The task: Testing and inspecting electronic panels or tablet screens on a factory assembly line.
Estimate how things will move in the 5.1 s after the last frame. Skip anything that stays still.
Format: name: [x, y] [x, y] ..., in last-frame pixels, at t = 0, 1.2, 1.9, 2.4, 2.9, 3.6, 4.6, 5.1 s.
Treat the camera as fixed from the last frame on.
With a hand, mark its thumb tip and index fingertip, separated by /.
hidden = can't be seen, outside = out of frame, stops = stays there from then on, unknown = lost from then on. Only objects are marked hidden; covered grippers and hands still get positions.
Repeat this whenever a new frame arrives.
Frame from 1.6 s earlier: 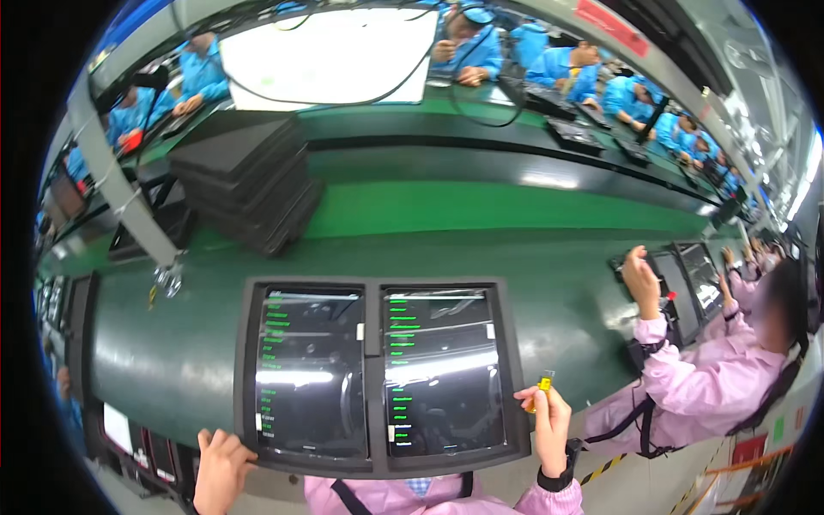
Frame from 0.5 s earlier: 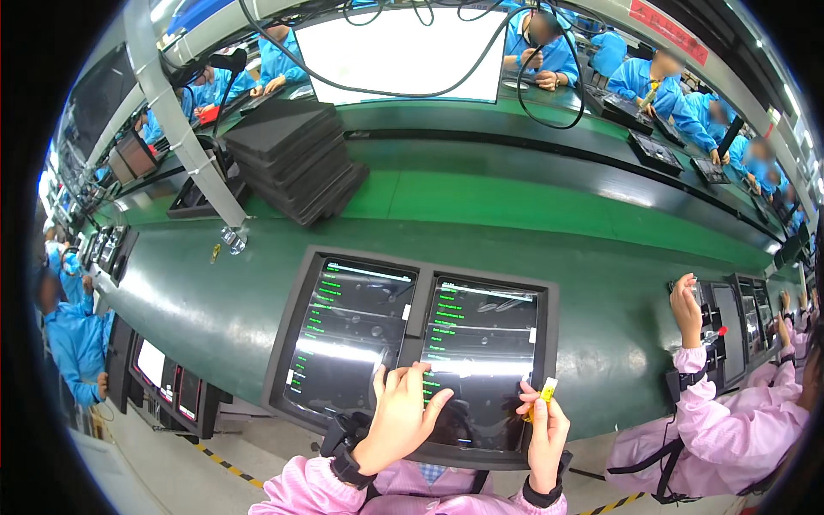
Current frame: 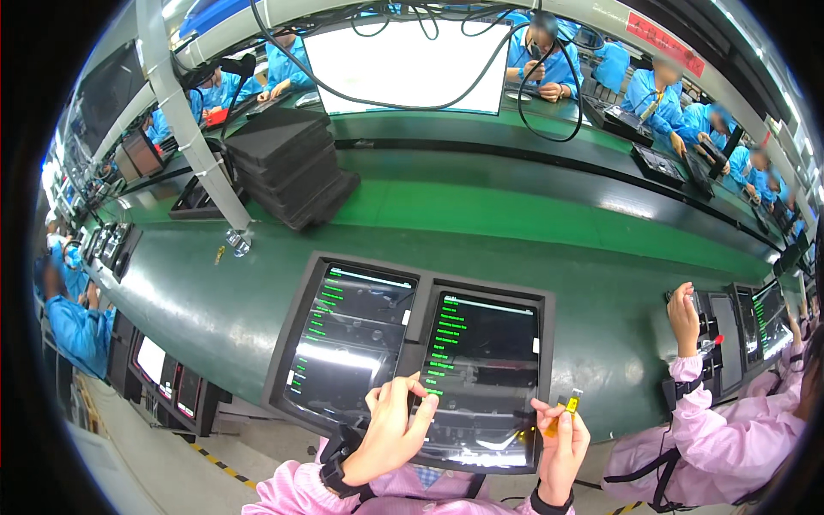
black tablet: [350, 348] [355, 335] [348, 360] [344, 358] [338, 383] [344, 387] [365, 373] [366, 374]
black tablet: [482, 376] [480, 413] [475, 414] [473, 415] [473, 415] [495, 398] [506, 356] [506, 356]
yellow USB test dongle: [573, 402] [579, 441] [584, 441] [582, 449] [580, 456] [601, 429] [415, 475] [412, 471]
yellow USB test dongle: [552, 425] [557, 453] [563, 456] [558, 465] [556, 467] hidden hidden [411, 493]
left hand: [432, 404]/[420, 392] [402, 391]/[394, 373] [384, 395]/[372, 375] [390, 397]/[379, 386] [367, 458]/[364, 443] [241, 399]/[264, 374] [306, 479]/[302, 457] [306, 484]/[304, 468]
right hand: [565, 414]/[546, 416] [576, 448]/[561, 441] [579, 450]/[564, 444] [575, 460]/[560, 454] [572, 465]/[558, 457] [601, 437]/[589, 430] [418, 485]/[405, 489] [415, 481]/[396, 486]

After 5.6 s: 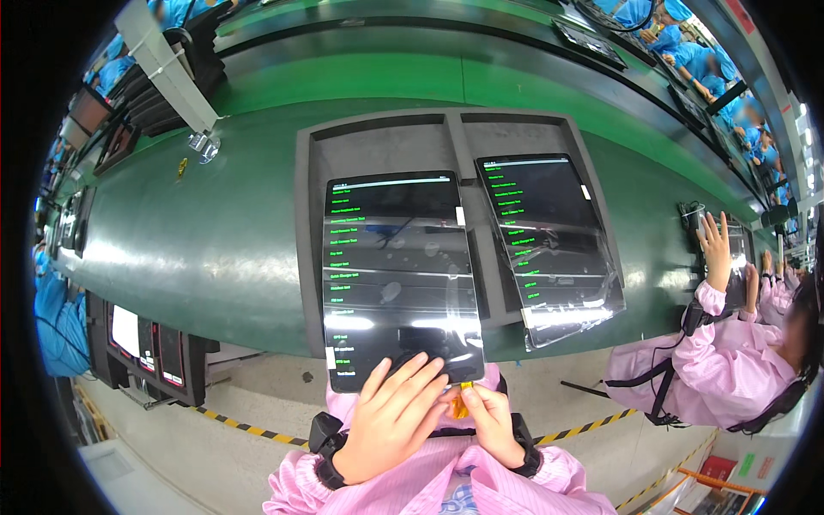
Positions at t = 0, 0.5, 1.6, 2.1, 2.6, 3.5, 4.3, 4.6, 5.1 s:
black tablet: [399, 277] [397, 273] [394, 274] [306, 247] stops
black tablet: [551, 247] [551, 247] [551, 247] [551, 247] [551, 247] [551, 247] [551, 247] [551, 247] [475, 247]
yellow USB test dongle: [466, 385] [341, 366] stops
yellow USB test dongle: [460, 408] [485, 368] [485, 359] [531, 354] [548, 348] [578, 336] [523, 360] [524, 353] [524, 350]
left hand: [433, 407]/[438, 381] [449, 395]/[450, 368] [446, 384]/[446, 364] [333, 382]/[338, 353] [285, 380]/[288, 334] [226, 417]/[223, 359] [480, 439]/[486, 402] [510, 381]/[521, 347] [517, 360]/[522, 332]
right hand: [468, 390]/[444, 398] [481, 378]/[472, 379] [476, 375]/[473, 369] [524, 370]/[511, 364] [659, 312]/[653, 302] [573, 346]/[559, 359] [520, 368]/[513, 383] [521, 358]/[512, 373] [544, 338]/[535, 336]

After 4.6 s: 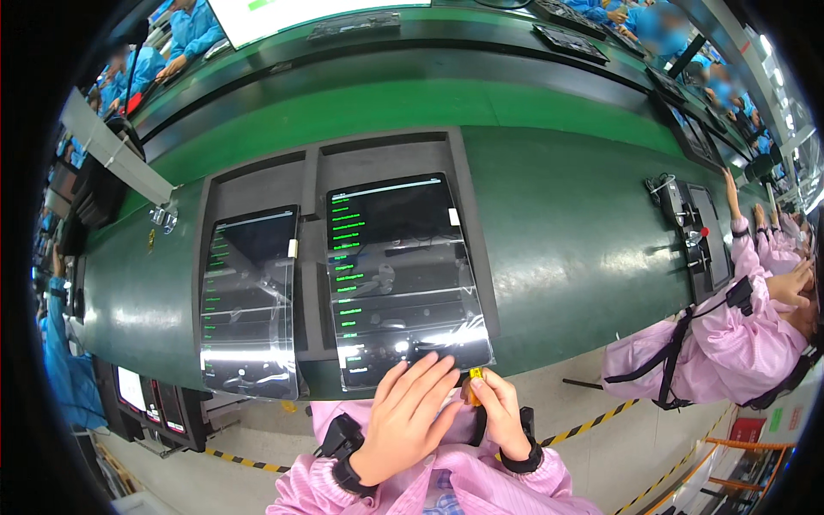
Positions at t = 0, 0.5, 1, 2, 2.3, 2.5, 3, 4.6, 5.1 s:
black tablet: [404, 281] [404, 278] [404, 279] [396, 277] [377, 275] stops
left hand: [454, 409]/[456, 376] [465, 385]/[463, 358] [459, 381]/[466, 359] [467, 373]/[457, 341] [387, 422]/[370, 391] [340, 434]/[326, 407] [226, 411]/[218, 389] [228, 233]/[240, 227] [224, 235]/[232, 226]
right hand: [473, 381]/[468, 397] [495, 358]/[487, 357] [488, 360]/[484, 359] [527, 342]/[511, 344] [477, 361]/[457, 346] [426, 363]/[404, 342] [447, 330]/[424, 300] [453, 169]/[441, 165] [434, 178]/[419, 170]

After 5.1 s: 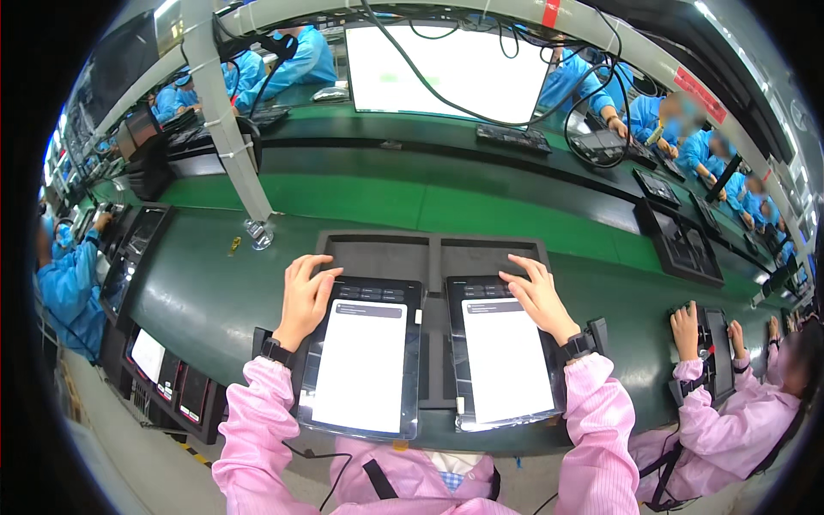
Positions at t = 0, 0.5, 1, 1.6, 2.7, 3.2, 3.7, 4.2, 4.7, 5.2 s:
yellow USB test dongle: [400, 447] [400, 447] [400, 447] [400, 447] [400, 447] [400, 447] [401, 446] [401, 446] [402, 445] [396, 482]
yellow USB test dongle: hidden hidden hidden hidden hidden hidden [554, 423] [541, 444] hidden hidden
left hand: [331, 279]/[337, 274] [320, 411]/[341, 402] [384, 451]/[398, 429] [344, 428]/[356, 399] [364, 376]/[381, 354] [371, 381]/[383, 358] [473, 466]/[475, 419] [496, 445]/[496, 404] [382, 433]/[388, 400] [378, 439]/[388, 402]
right hand: [515, 288]/[504, 279] [569, 363]/[563, 341] [557, 393]/[556, 350] [552, 405]/[558, 351] [540, 363]/[532, 349] [550, 361]/[547, 350] [566, 410]/[556, 417] [544, 447]/[522, 454] [413, 450]/[395, 452] [400, 495]/[396, 502]

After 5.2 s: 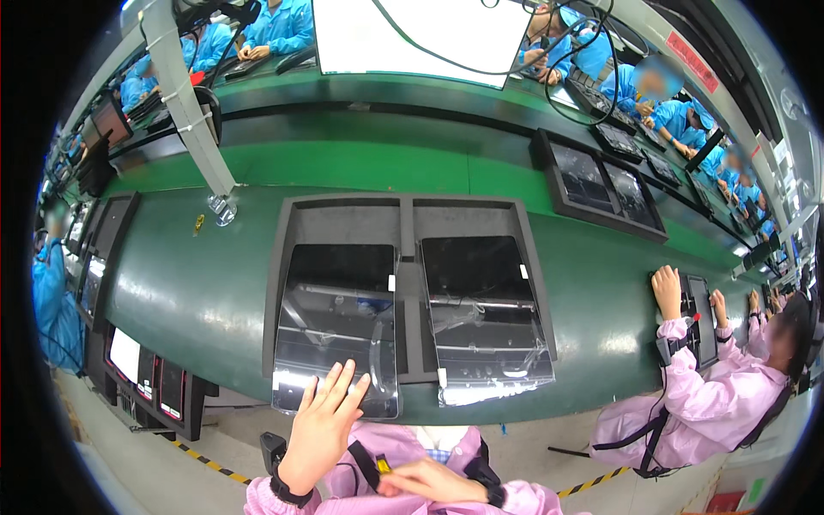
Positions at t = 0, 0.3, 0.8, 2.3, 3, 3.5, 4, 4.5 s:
black foam tray: [409, 288] [409, 290] [372, 190] [336, 143] [327, 126] [301, 121] stops
black tablet: [339, 326] [334, 318] [310, 206] [295, 132] [284, 113] [315, 94] stops
black tablet: [484, 318] [481, 315] [432, 204] [378, 140] [370, 122] [329, 118] stops
yellow USB test dongle: [382, 465] [541, 338] [468, 208] [396, 143] [385, 142] [547, 276] [585, 369] [571, 371]
black foam tray: [601, 185] [601, 185] [601, 185] [601, 185] [601, 185] [601, 185] [559, 167] [541, 172]
black tablet: [581, 176] [581, 176] [581, 176] [581, 176] [581, 176] [581, 176] [523, 152] [505, 155]
black tablet: [630, 196] [630, 196] [630, 196] [630, 196] [630, 196] [630, 196] [602, 175] [596, 183]
left hand: [360, 419]/[365, 379] [376, 415]/[374, 365] [338, 271]/[339, 229] [305, 173]/[304, 159] [349, 170]/[349, 157] [397, 182]/[396, 169] [522, 218]/[529, 200] [510, 204]/[516, 189]
right hand: [389, 477]/[386, 484] [525, 353]/[516, 359] [461, 220]/[464, 225] [390, 155]/[394, 159] [378, 155]/[374, 154] [540, 303]/[531, 285] [569, 377]/[561, 378] [548, 373]/[548, 368]

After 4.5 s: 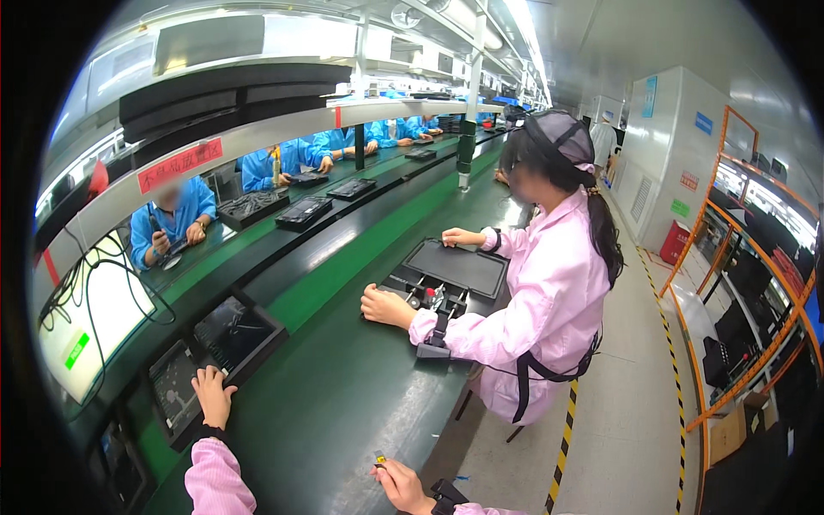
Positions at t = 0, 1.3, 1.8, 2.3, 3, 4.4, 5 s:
yellow USB test dongle: [381, 461] [368, 451] [357, 464] [357, 466] [353, 465] [371, 480] [369, 471]
black foam tray: [210, 360] outside outside outside outside stops
black tablet: [178, 384] outside outside outside outside stops
black tablet: [234, 331] [266, 506] [280, 508] [249, 513] outside outside outside
left hand: [234, 390]/[223, 377] outside outside outside outside outside outside
right hand: [379, 472]/[376, 467] [371, 461]/[371, 469] [359, 473]/[358, 480] [361, 473]/[360, 482] [357, 470]/[360, 483] [377, 485]/[378, 498] [377, 477]/[378, 489]

